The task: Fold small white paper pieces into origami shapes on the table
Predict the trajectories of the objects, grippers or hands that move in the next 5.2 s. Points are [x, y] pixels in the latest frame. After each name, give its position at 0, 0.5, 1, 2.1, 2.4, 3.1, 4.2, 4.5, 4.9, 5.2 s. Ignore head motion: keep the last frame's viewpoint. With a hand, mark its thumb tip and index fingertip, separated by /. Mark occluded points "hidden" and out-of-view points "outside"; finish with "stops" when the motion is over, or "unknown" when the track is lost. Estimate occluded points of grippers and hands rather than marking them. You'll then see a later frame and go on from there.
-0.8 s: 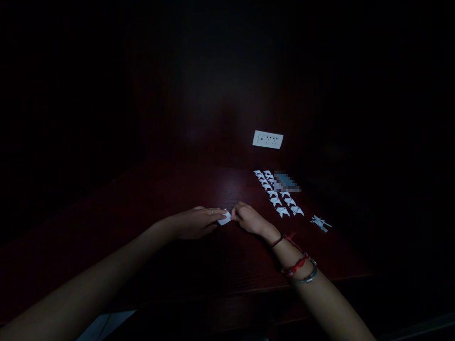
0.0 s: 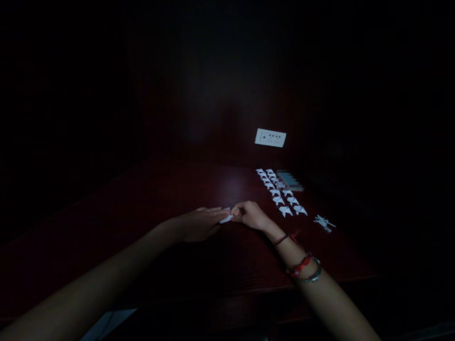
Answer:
left hand: [218, 227]/[232, 216] [225, 225]/[230, 216] [229, 226]/[227, 216] [222, 229]/[232, 216] [221, 229]/[232, 218] [222, 228]/[232, 217] [220, 221]/[232, 219] [225, 213]/[224, 208] [224, 213]/[225, 212] [225, 216]/[227, 214]
right hand: [232, 220]/[230, 217] [236, 215]/[232, 218] [233, 216]/[231, 213] [234, 220]/[232, 216] [233, 221]/[232, 221] [236, 221]/[237, 223] [235, 221]/[232, 221] stops

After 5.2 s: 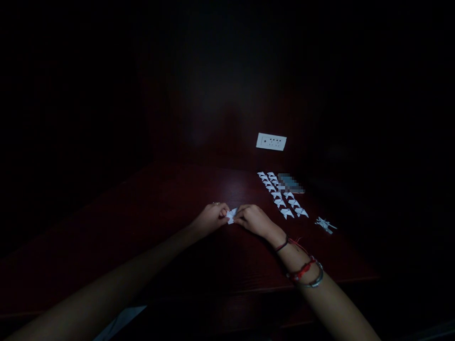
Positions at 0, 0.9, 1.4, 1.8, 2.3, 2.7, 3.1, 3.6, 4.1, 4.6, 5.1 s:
left hand: [228, 218]/[231, 216] [230, 221]/[233, 222] [227, 223]/[235, 225] [222, 222]/[234, 225] [217, 221]/[230, 224] [215, 221]/[231, 226] [219, 220]/[232, 222] [215, 223]/[232, 224] [222, 215]/[230, 215] [229, 218]/[227, 218] [227, 208]/[229, 208]
right hand: [235, 221]/[234, 221] [236, 222]/[234, 221] [235, 222]/[233, 221] [235, 222]/[232, 220] [238, 219]/[237, 221] [237, 220]/[237, 222] [238, 219]/[238, 221] [236, 219]/[236, 221] [237, 222]/[232, 223] [236, 219]/[236, 215] [238, 205]/[235, 202]

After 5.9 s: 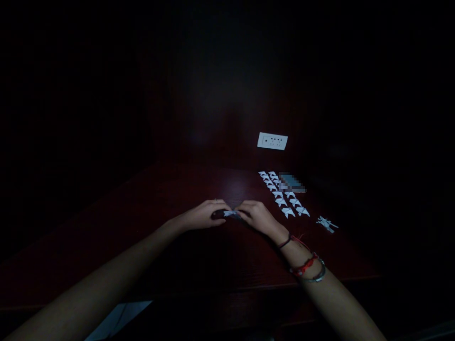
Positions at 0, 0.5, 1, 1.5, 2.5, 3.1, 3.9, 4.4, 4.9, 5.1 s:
small white folded paper: [230, 214] [231, 214] [228, 225] [227, 223] [233, 223] stops
left hand: [225, 220]/[232, 215] [228, 212]/[229, 209] [227, 224]/[232, 223] [225, 230]/[234, 226] [225, 234]/[236, 228] [228, 234]/[240, 229] [230, 231]/[240, 227] [228, 230]/[238, 227] stops
right hand: [238, 214]/[234, 213] [235, 217]/[234, 211] [237, 228]/[233, 223] [236, 228]/[233, 229] [241, 222]/[239, 224] [243, 220]/[242, 223] [245, 218]/[242, 218] [246, 222]/[238, 225] [250, 218]/[243, 219] [247, 218]/[240, 217]

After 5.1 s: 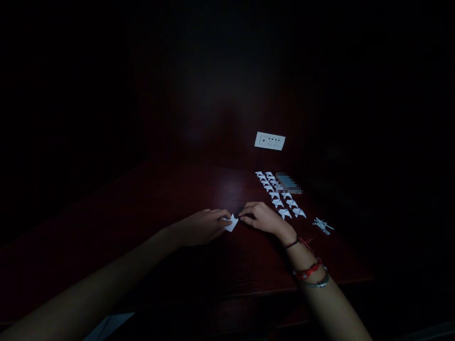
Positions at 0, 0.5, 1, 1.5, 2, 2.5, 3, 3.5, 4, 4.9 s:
small white folded paper: [231, 224] [229, 222] [225, 202] [225, 200] [226, 200] [225, 209] stops
left hand: [224, 229]/[233, 227] [224, 221]/[232, 222] [225, 204]/[222, 188] [226, 201]/[224, 186] [229, 202]/[229, 183] [224, 211]/[224, 189] [217, 214]/[227, 214] stops
right hand: [244, 219]/[237, 217] [236, 219]/[232, 217] [236, 204]/[234, 205] [233, 201]/[236, 185] [232, 204]/[234, 181] [239, 210]/[231, 207] [236, 216]/[229, 214] [237, 217]/[228, 214] [238, 215]/[230, 214] [239, 214]/[232, 216]

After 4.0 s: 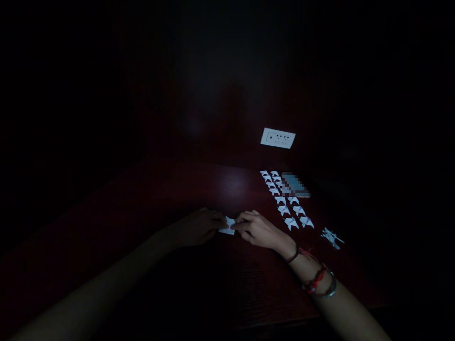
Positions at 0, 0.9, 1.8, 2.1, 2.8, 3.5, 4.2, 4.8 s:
right hand: [242, 232]/[232, 231] [243, 232]/[235, 233] [240, 223]/[238, 223] [239, 224]/[235, 223] [243, 228]/[237, 229] stops

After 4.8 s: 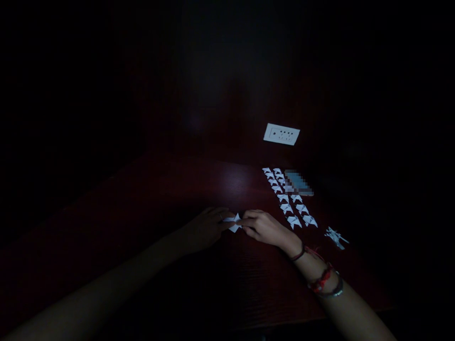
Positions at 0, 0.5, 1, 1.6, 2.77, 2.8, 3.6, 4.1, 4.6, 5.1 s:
left hand: [222, 230]/[237, 225] [219, 229]/[236, 225] [219, 230]/[236, 225] [218, 229]/[235, 226] [218, 229]/[235, 225] [218, 229]/[236, 225] [222, 228]/[236, 225] [221, 228]/[237, 222] [215, 229]/[236, 223] [223, 226]/[237, 214]

